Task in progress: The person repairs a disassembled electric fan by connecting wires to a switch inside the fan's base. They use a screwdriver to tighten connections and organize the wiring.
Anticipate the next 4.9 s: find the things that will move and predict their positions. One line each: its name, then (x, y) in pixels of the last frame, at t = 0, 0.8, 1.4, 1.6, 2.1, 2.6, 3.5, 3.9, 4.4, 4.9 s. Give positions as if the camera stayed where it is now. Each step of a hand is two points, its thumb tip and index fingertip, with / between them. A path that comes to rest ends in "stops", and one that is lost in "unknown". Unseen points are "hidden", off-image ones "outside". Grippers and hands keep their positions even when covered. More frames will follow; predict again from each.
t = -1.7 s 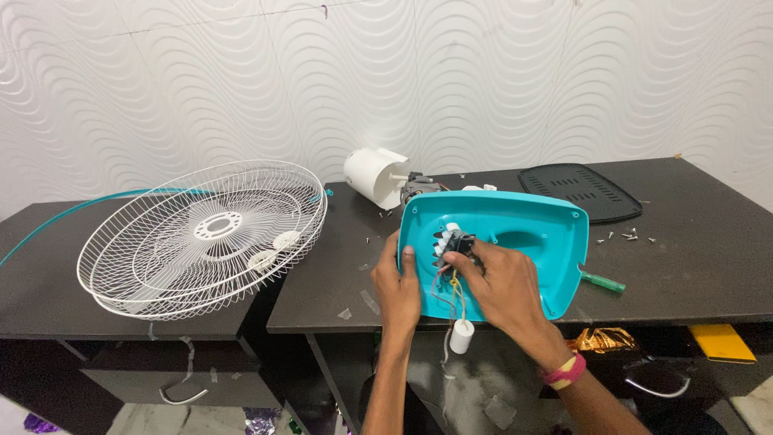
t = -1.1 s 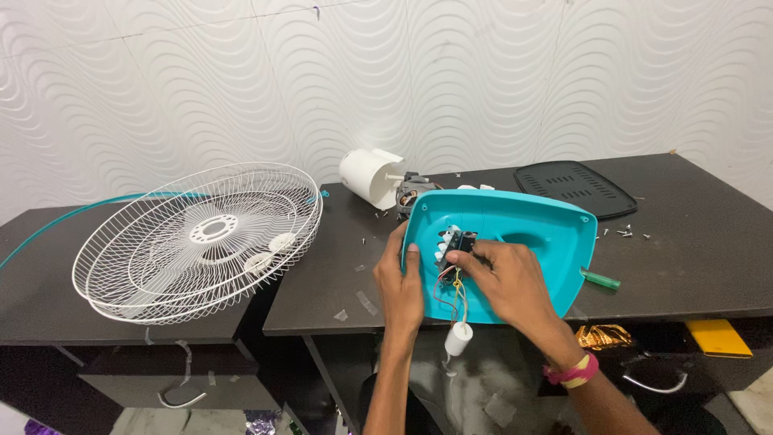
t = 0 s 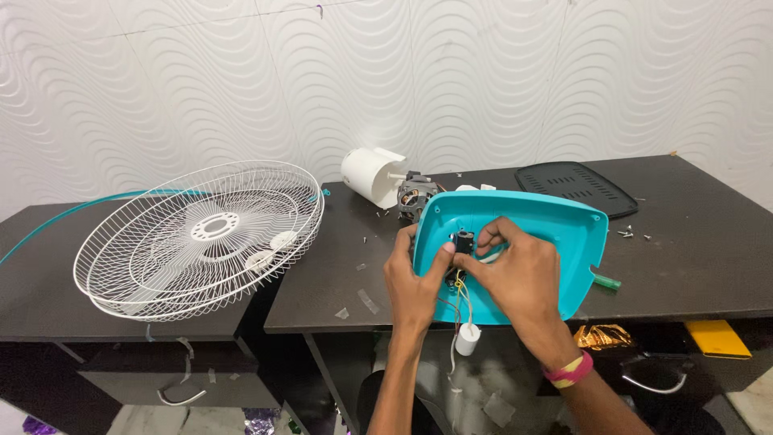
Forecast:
left hand: (449, 245)/(432, 231) (455, 238)/(438, 243) (458, 238)/(439, 242) (453, 239)/(439, 240) (450, 236)/(440, 244) (455, 238)/(440, 243) (462, 250)/(444, 239) (464, 264)/(445, 239) (467, 259)/(444, 235) (468, 259)/(447, 243)
right hand: (457, 256)/(483, 242) (466, 247)/(471, 240) (472, 243)/(479, 247) (470, 243)/(477, 246) (469, 242)/(475, 233) (469, 245)/(474, 231) (478, 243)/(480, 233) (478, 242)/(483, 231) (472, 242)/(482, 233) (472, 242)/(483, 231)

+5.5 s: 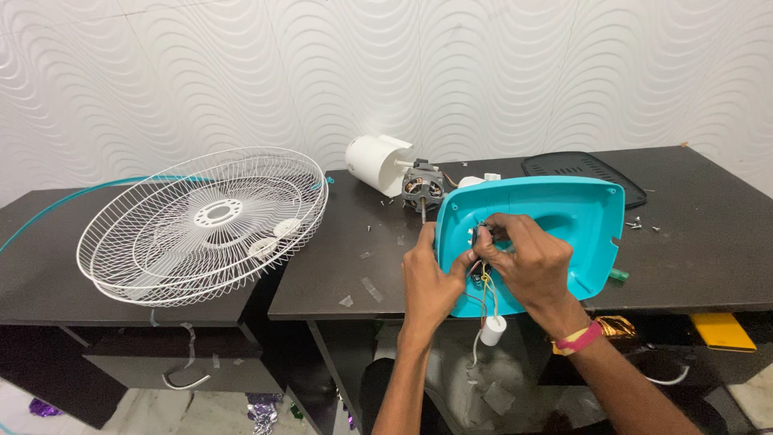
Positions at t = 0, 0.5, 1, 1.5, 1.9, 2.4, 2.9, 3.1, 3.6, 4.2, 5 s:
teal plastic fan base: (529, 243) (528, 241) (526, 237) (525, 237) (525, 236) (524, 237) (522, 237) (521, 236) (517, 236) (515, 234) (510, 233)
black push-button switch with wires: (479, 250) (480, 250) (480, 250) (481, 248) (484, 243) (481, 245) (480, 245) (478, 244) (475, 244) (469, 242) (465, 237)
left hand: (477, 251)/(454, 238) (477, 249)/(454, 241) (476, 250)/(454, 241) (482, 249)/(453, 244) (478, 249)/(456, 233) (474, 225)/(452, 216) (472, 225)/(458, 222) (464, 225)/(458, 222) (466, 225)/(455, 216) (466, 232)/(441, 211) (460, 236)/(431, 215)
right hand: (476, 230)/(492, 222) (477, 224)/(492, 220) (478, 222)/(491, 220) (480, 222)/(490, 221) (500, 226)/(492, 212) (490, 233)/(489, 215) (488, 224)/(488, 216) (486, 224)/(486, 214) (491, 233)/(480, 216) (481, 240)/(488, 201) (511, 279)/(509, 252)

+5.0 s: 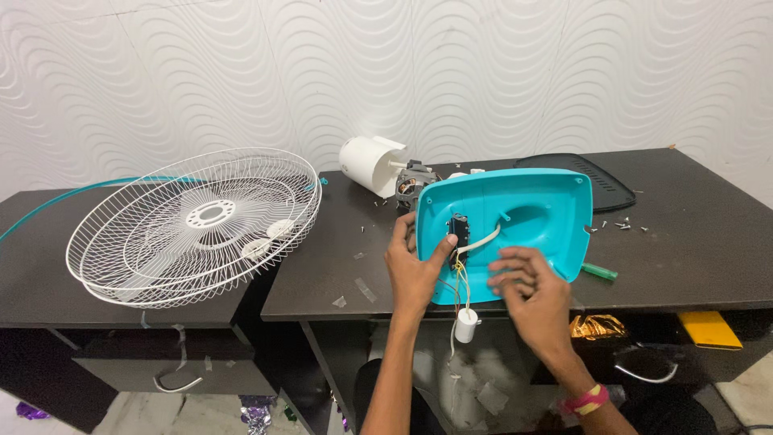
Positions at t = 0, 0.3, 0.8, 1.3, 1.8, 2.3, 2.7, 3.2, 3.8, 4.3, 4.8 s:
black push-button switch with wires: (459, 237) (462, 236) (466, 235) (467, 235) (468, 236) (468, 235) (474, 238) stops
left hand: (455, 236)/(426, 216) (449, 249)/(436, 237) (462, 265)/(448, 248) (454, 260)/(448, 246) (462, 265)/(448, 249) (459, 267)/(448, 244) (459, 270)/(449, 244) (447, 277)/(446, 243) (452, 273)/(420, 254) (477, 268)/(455, 258) (460, 268)/(456, 262)
right hand: (505, 278)/(503, 252) (481, 285)/(481, 257) (463, 281)/(473, 257) (462, 275)/(478, 264) (460, 274)/(472, 257) (464, 275)/(471, 257) (469, 273)/(474, 260) (479, 269)/(472, 259) (485, 263)/(477, 259) (490, 258)/(478, 257) (483, 262)/(474, 259)

